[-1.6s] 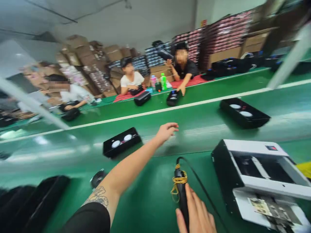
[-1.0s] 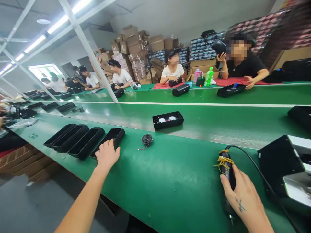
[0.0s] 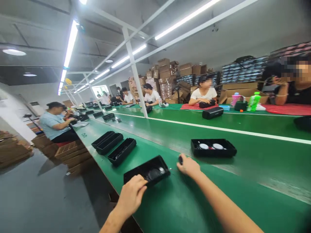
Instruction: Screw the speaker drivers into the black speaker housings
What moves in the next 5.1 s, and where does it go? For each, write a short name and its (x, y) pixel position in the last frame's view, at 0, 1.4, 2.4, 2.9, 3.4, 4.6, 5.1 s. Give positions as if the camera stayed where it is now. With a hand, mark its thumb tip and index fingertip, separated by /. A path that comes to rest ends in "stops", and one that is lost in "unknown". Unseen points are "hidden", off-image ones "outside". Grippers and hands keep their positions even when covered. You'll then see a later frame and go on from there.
black speaker housing: (147, 173) outside (223, 232) outside outside (222, 231) (228, 232)
round speaker driver with wires: (181, 160) outside outside outside outside outside outside
left hand: (145, 186)/(149, 186) (209, 200)/(217, 204) (213, 206)/(221, 209) (213, 208)/(221, 210) (212, 207)/(220, 209) outside outside/(248, 230)
right hand: (177, 162)/(180, 159) outside/(257, 221) outside outside outside unknown

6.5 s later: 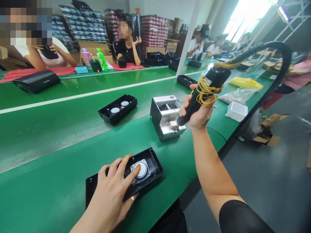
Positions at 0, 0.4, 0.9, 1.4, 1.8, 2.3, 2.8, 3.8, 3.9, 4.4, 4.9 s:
black electric screwdriver with yellow bands: (203, 94) (201, 97) (170, 110) (149, 113) (147, 116) (142, 124) (215, 99) (212, 95) (214, 93) (205, 94) (207, 92)
left hand: (127, 187)/(139, 167) (132, 187)/(141, 167) (132, 187)/(140, 166) (133, 187)/(140, 166) (132, 186)/(140, 166) (131, 187)/(140, 166) (123, 190)/(137, 170) (121, 190)/(137, 170) (120, 190)/(136, 170) (128, 192)/(137, 171) (127, 191)/(137, 171)
right hand: (212, 93)/(190, 89) (218, 97)/(185, 93) (186, 105)/(158, 108) (157, 117)/(144, 126) (156, 122)/(141, 128) (154, 128)/(134, 134) (223, 104)/(191, 91) (224, 96)/(193, 93) (227, 95)/(197, 88) (221, 93)/(191, 91) (226, 91)/(193, 88)

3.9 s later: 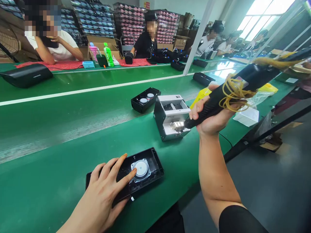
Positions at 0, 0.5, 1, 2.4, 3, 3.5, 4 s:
black electric screwdriver with yellow bands: (226, 95) (215, 96) (218, 94) (145, 118) (129, 125) (128, 126) (126, 133)
black speaker housing: (125, 177) (125, 178) (125, 177) (132, 174) stops
left hand: (120, 188)/(137, 170) (127, 191)/(137, 171) (126, 189)/(137, 171) (126, 196)/(137, 173) (128, 197)/(137, 172) (128, 198)/(138, 172) (125, 198)/(137, 173)
right hand: (242, 98)/(207, 89) (235, 96)/(200, 92) (242, 94)/(202, 89) (160, 124)/(133, 105) (140, 127)/(120, 132) (138, 131)/(116, 128) (133, 139)/(112, 138)

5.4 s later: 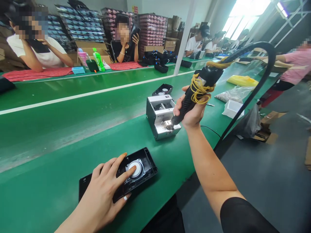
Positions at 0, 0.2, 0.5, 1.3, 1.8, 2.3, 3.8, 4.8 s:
black electric screwdriver with yellow bands: (196, 93) (195, 92) (199, 95) (162, 141) (158, 142) (158, 157) (195, 93) (131, 152)
black speaker housing: (119, 178) (119, 178) (119, 177) (124, 174) (125, 174) (125, 175) (121, 179) (128, 171)
left hand: (121, 186)/(135, 168) (122, 187)/(135, 168) (123, 187)/(135, 169) (128, 191)/(137, 168) (129, 190)/(137, 167) (130, 190)/(138, 167) (128, 169)/(133, 164) (130, 168)/(135, 162)
right hand: (211, 92)/(183, 90) (208, 93)/(181, 92) (214, 97)/(184, 92) (174, 150)/(144, 134) (174, 152)/(139, 141) (152, 160)/(134, 160) (209, 92)/(182, 100) unknown

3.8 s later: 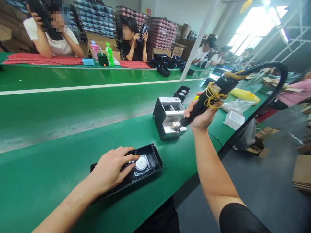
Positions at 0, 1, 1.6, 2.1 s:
black electric screwdriver with yellow bands: (210, 98) (164, 140) (147, 149) (149, 149)
black speaker housing: (127, 172) (133, 165) stops
right hand: (225, 99)/(195, 104) (185, 138)/(153, 114) (157, 154)/(131, 140) (157, 157)/(134, 143)

